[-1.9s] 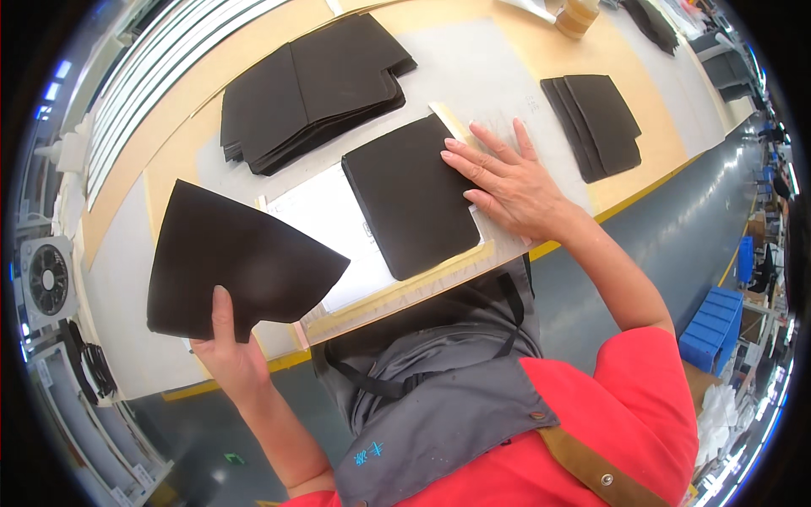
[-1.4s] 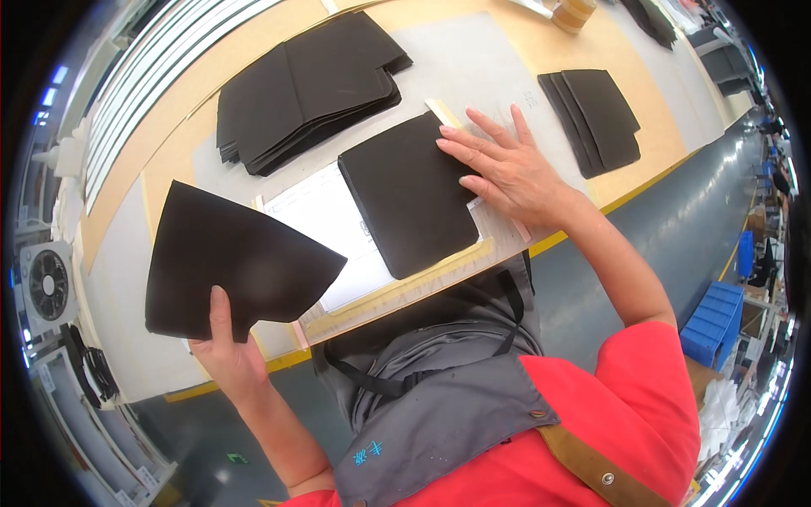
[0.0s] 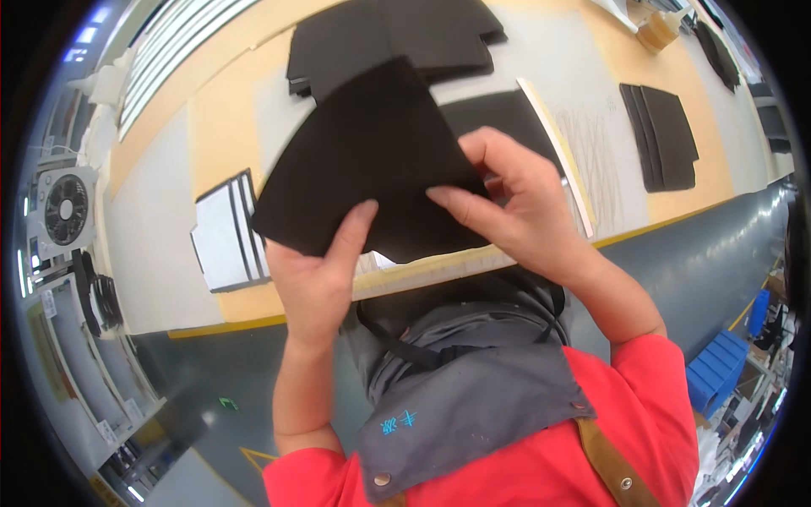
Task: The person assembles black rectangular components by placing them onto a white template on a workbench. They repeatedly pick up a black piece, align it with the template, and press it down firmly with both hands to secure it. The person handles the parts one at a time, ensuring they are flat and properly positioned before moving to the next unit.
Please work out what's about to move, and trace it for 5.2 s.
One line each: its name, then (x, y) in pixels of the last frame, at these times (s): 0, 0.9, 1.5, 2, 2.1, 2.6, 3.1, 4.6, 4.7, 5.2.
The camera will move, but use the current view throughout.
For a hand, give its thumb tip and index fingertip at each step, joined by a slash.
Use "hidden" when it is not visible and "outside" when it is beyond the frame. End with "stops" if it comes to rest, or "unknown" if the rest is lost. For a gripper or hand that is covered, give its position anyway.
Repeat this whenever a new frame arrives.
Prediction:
black notched panel with white backing: (370, 165) (374, 180) (388, 181) stops
left hand: (366, 208)/(347, 180) (350, 191)/(346, 177) (369, 194)/(362, 182) (368, 193)/(361, 183) (369, 194)/(361, 183) (370, 196)/(364, 184) (369, 196)/(363, 184) (372, 196)/(364, 182) (372, 196)/(366, 182) (385, 190)/(375, 179)
right hand: (439, 196)/(442, 168) (493, 260)/(470, 198) unknown

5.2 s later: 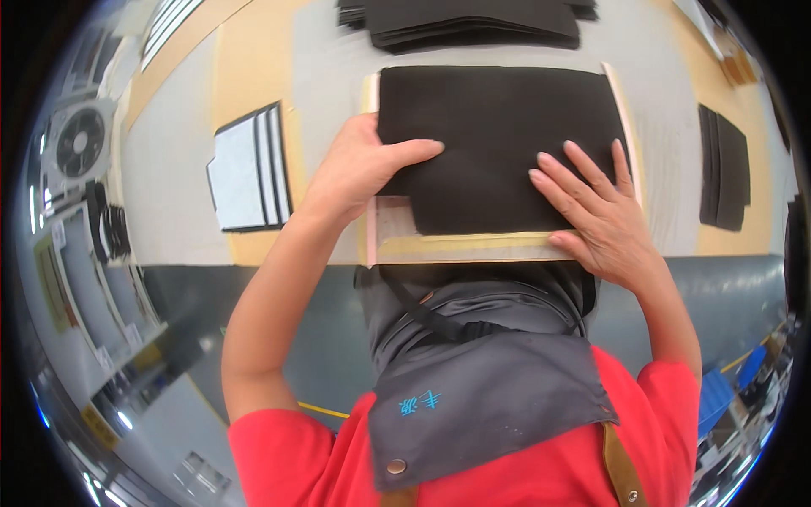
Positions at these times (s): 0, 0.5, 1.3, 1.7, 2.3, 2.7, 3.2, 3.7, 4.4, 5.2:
left hand: (441, 147)/(428, 131) (419, 151)/(409, 126) (394, 146)/(383, 116) (393, 145)/(383, 117) (390, 141)/(361, 85) (468, 159)/(453, 103) (470, 162)/(463, 111) (497, 138)/(512, 103) (507, 144)/(511, 104) (511, 137)/(512, 93)

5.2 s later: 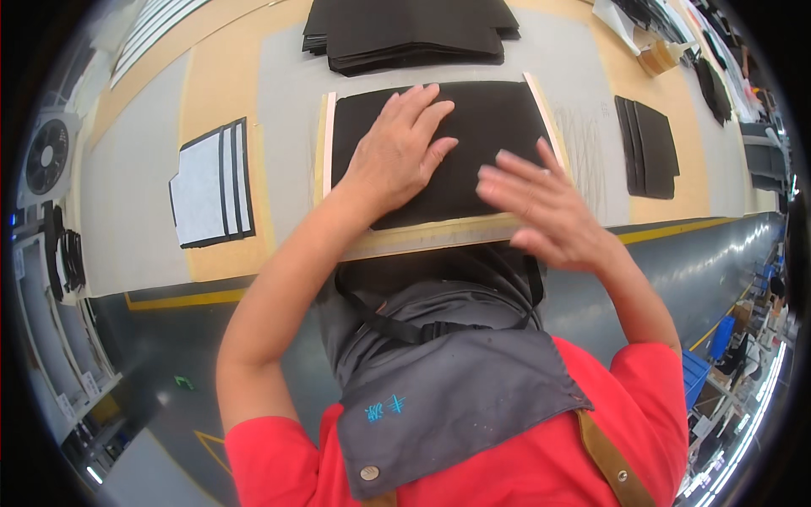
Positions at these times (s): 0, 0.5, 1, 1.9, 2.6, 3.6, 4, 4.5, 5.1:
left hand: (447, 145)/(447, 107) (451, 251)/(429, 179) (449, 260)/(426, 189) (477, 276)/(459, 194) (471, 257)/(458, 171) (476, 193)/(485, 137) (461, 206)/(473, 147) (435, 238)/(423, 174) unknown
right hand: (509, 241)/(485, 186) (429, 204)/(400, 149) (391, 202)/(359, 153) (439, 206)/(411, 144) (537, 133)/(528, 72) (515, 235)/(532, 175) (488, 241)/(507, 177) (469, 245)/(493, 172) (493, 240)/(516, 171)

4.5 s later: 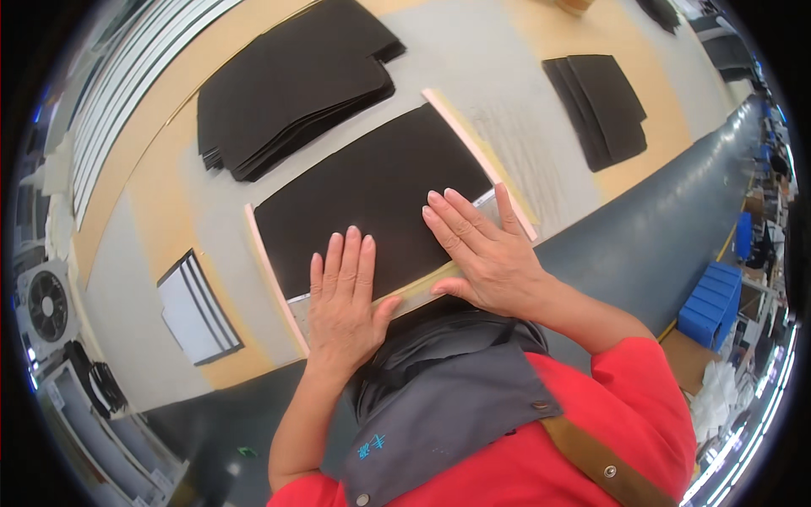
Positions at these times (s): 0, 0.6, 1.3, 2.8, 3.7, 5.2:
black notched panel with white backing: (319, 228) (319, 228) (319, 228) (319, 228) (335, 231) (261, 224)
black notched panel: (422, 177) (422, 177) (422, 177) (422, 177) (422, 180) (408, 152)
right hand: (433, 291)/(431, 211) (456, 276)/(456, 197) (468, 252)/(469, 182) (423, 125)/(411, 95) (430, 146)/(444, 129) (487, 117)/(475, 109)

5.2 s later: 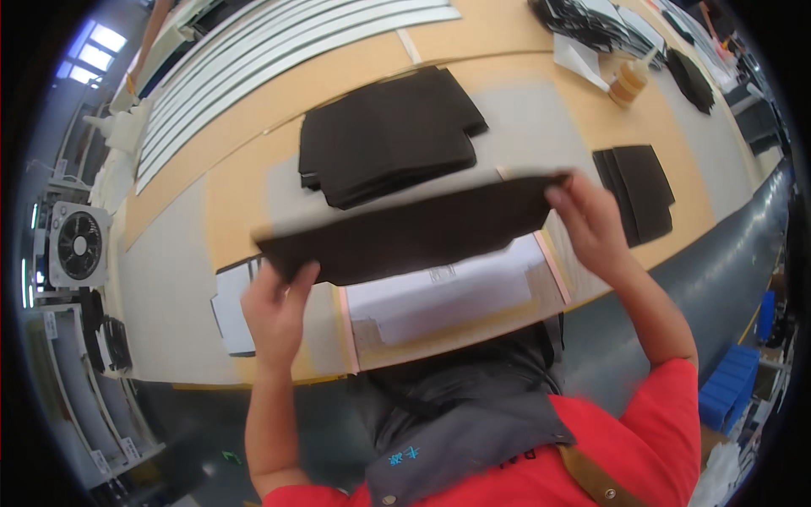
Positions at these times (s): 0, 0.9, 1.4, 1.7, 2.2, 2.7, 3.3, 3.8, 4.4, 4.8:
black notched panel with white backing: (348, 247) (352, 138) stops
black notched panel: (482, 215) (431, 115) stops
black notched panel: (645, 191) (645, 191) (630, 189) (645, 178) (534, 195) (471, 244) (468, 248) (474, 248) stops
left hand: (306, 266)/(304, 253) (547, 506)/(602, 484) (481, 390)/(519, 384) (481, 377)/(509, 367) (419, 318)/(423, 296) (480, 257)/(488, 227) (493, 245)/(505, 215) (498, 244)/(509, 212) stops
right hand: (545, 196)/(537, 189) (653, 125)/(649, 111) (651, 180)/(658, 177) (672, 171)/(679, 173) (591, 182)/(583, 159) (518, 266)/(516, 236) (524, 270)/(524, 245) (567, 264)/(565, 241) (553, 273)/(552, 254) (551, 273)/(551, 253)

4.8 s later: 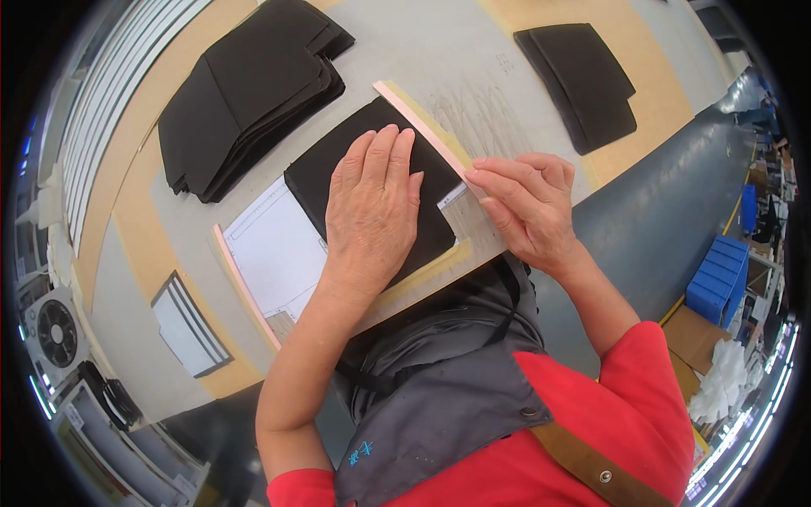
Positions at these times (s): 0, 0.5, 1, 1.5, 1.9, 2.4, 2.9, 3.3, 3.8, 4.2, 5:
black notched panel: (376, 190) (377, 192) (379, 191) (370, 175) stops
black notched panel with white backing: (180, 332) (180, 332) (180, 332) (180, 332) (202, 301) (143, 411) (202, 406) (229, 356) (276, 388) (281, 289) (257, 273)
left hand: (409, 177)/(409, 132) (414, 176)/(406, 130) (420, 169)/(408, 120) (201, 267)/(168, 252) (187, 317)/(179, 318) (140, 432)/(136, 437) (234, 464)/(179, 502) (269, 410)/(208, 363) (286, 381)/(270, 360) (283, 317)/(248, 284) (243, 292)/(231, 271)
right hand: (481, 199)/(475, 174) (465, 230)/(453, 190) (472, 225)/(455, 188) (497, 185)/(475, 144) (231, 290)/(210, 303) (193, 291)/(184, 297) (222, 416)/(194, 392) (269, 374)/(263, 345) (348, 359)/(321, 364) (339, 282)/(325, 237) (428, 312)/(386, 251)

